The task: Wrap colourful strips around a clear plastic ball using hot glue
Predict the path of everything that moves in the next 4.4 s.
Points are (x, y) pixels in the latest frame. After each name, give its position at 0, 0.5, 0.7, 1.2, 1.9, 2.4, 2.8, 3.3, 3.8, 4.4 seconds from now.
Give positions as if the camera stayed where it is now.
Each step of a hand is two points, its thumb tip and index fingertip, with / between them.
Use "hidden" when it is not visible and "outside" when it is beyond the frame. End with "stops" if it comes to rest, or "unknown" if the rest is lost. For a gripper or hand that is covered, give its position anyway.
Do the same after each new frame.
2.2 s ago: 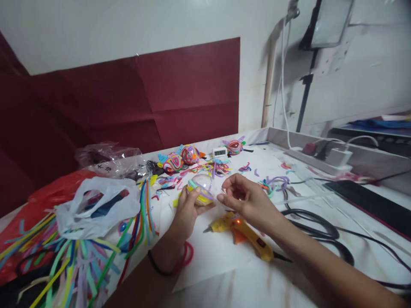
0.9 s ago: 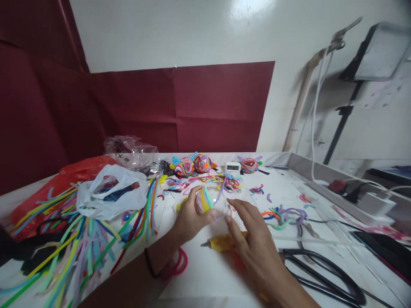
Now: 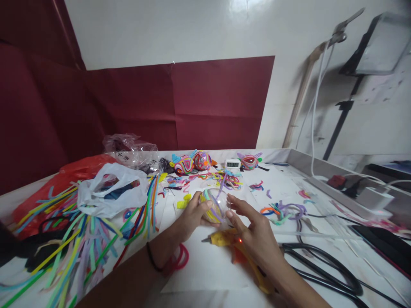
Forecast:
clear plastic ball wrapped with strips: (213, 206) (214, 207) (213, 207) (203, 194) (192, 186) (193, 188) (197, 189) (201, 193) (204, 195) (206, 195)
yellow hot glue gun: (235, 242) (235, 242) (235, 242) (235, 242) (235, 240) (240, 219) (246, 209) (236, 214) (235, 217) (235, 217)
left hand: (213, 200)/(212, 198) (213, 200)/(214, 200) (213, 200)/(214, 200) (197, 188)/(204, 190) (184, 180)/(196, 180) (183, 182)/(191, 180) (189, 183)/(193, 176) (193, 186)/(197, 175) (196, 187)/(198, 176) (197, 187)/(202, 178)
right hand: (229, 211)/(226, 196) (229, 211)/(226, 196) (229, 210)/(227, 196) (237, 214)/(234, 207) (249, 257)/(247, 257) (243, 241)/(242, 243) (237, 223)/(241, 234) (229, 226)/(232, 225) (232, 230)/(231, 226) (233, 233)/(230, 218)

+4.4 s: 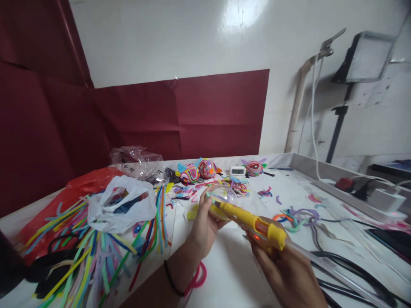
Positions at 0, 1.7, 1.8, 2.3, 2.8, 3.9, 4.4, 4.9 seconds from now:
clear plastic ball wrapped with strips: (220, 204) (219, 204) (219, 204) (216, 204) (210, 199) (223, 203) (228, 203) (230, 206)
yellow hot glue gun: (256, 226) (256, 230) (257, 229) (274, 228) (252, 255) (250, 260) stops
left hand: (211, 196)/(213, 187) (211, 198)/(211, 189) (212, 199)/(212, 190) (208, 196)/(207, 189) (198, 190)/(205, 186) unknown
right hand: (253, 243)/(247, 227) (256, 243)/(251, 227) (255, 246)/(250, 230) (262, 240)/(269, 259) (251, 274)/(253, 265) (230, 207)/(230, 188) (231, 209)/(234, 189) (236, 213)/(237, 191)

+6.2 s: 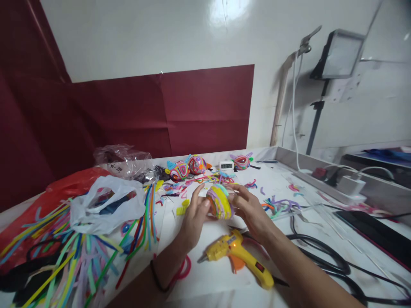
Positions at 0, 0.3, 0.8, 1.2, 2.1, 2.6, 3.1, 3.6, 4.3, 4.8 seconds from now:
clear plastic ball wrapped with strips: (218, 202) (224, 198) (216, 214) (218, 215) (216, 214) (215, 215) (216, 216) (217, 218) (213, 213) (206, 205)
left hand: (206, 198)/(202, 185) (205, 198)/(200, 184) (229, 234)/(220, 194) (226, 227)/(219, 199) (227, 229)/(217, 197) (226, 228)/(219, 199) (226, 229)/(221, 200) (227, 230)/(223, 203) (223, 226)/(219, 200) (214, 213)/(206, 192)
right hand: (227, 197)/(225, 187) (233, 189)/(225, 189) (221, 203)/(215, 202) (223, 206)/(220, 207) (223, 204)/(223, 205) (223, 203)/(222, 204) (224, 207)/(223, 204) (224, 206)/(222, 205) (224, 204)/(219, 204) (224, 203)/(217, 201)

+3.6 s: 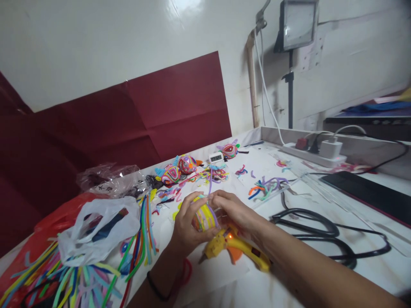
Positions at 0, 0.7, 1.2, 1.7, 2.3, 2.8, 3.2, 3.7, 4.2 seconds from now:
clear plastic ball wrapped with strips: (205, 217) (201, 213) (194, 207) (193, 206) (192, 204) (193, 205) (193, 204) (192, 203) (192, 200)
left hand: (217, 227)/(208, 201) (214, 224)/(204, 199) (202, 213)/(192, 193) (190, 201)/(185, 189) (179, 194)/(189, 190) (179, 194)/(193, 188) (178, 194)/(192, 189) (184, 196)/(190, 187) (179, 194)/(189, 186)
right hand: (211, 204)/(210, 203) (210, 202)/(206, 202) (209, 200)/(204, 200) (207, 201)/(203, 194) (204, 214)/(203, 193) (202, 217)/(200, 194) (203, 215)/(200, 193) (203, 214)/(201, 191) (203, 211)/(202, 189)

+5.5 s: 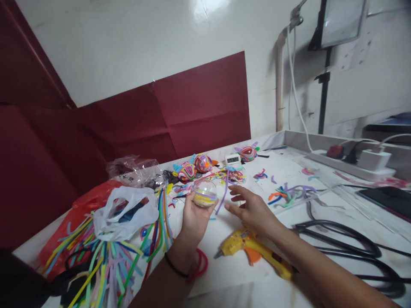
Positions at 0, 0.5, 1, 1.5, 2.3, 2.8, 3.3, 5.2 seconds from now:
clear plastic ball wrapped with strips: (205, 194) (201, 193) (201, 192) (200, 191) (173, 184) (171, 186) (171, 186) (174, 184)
long bright pink strip: hidden hidden hidden hidden (202, 172) (202, 172) (204, 175) (227, 204)
left hand: (195, 190)/(200, 185) (203, 193)/(191, 184) unknown
right hand: (227, 205)/(227, 189) (228, 203)/(228, 190) (236, 191)/(236, 187) (299, 167)/(302, 166) (241, 172)/(238, 176) (211, 177)/(210, 174) (211, 177)/(210, 174) (221, 162)/(221, 161)

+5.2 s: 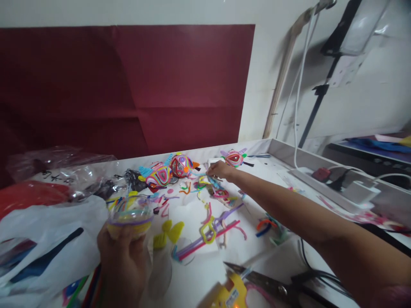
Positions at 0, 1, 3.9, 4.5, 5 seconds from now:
clear plastic ball wrapped with strips: (130, 217) (151, 226) (157, 227) stops
yellow hot glue gun: (231, 295) (231, 295) (231, 295) (225, 296) (247, 233)
short pale pink strip: hidden (170, 212) (228, 232) hidden hidden
left hand: (134, 218)/(126, 219) (150, 226)/(140, 218) (152, 219)/(151, 218) (158, 219)/(151, 220) (156, 221)/(150, 219)
right hand: (204, 170)/(204, 168) (173, 217)/(183, 223) (242, 233)/(234, 238) outside (273, 288)/(263, 272)

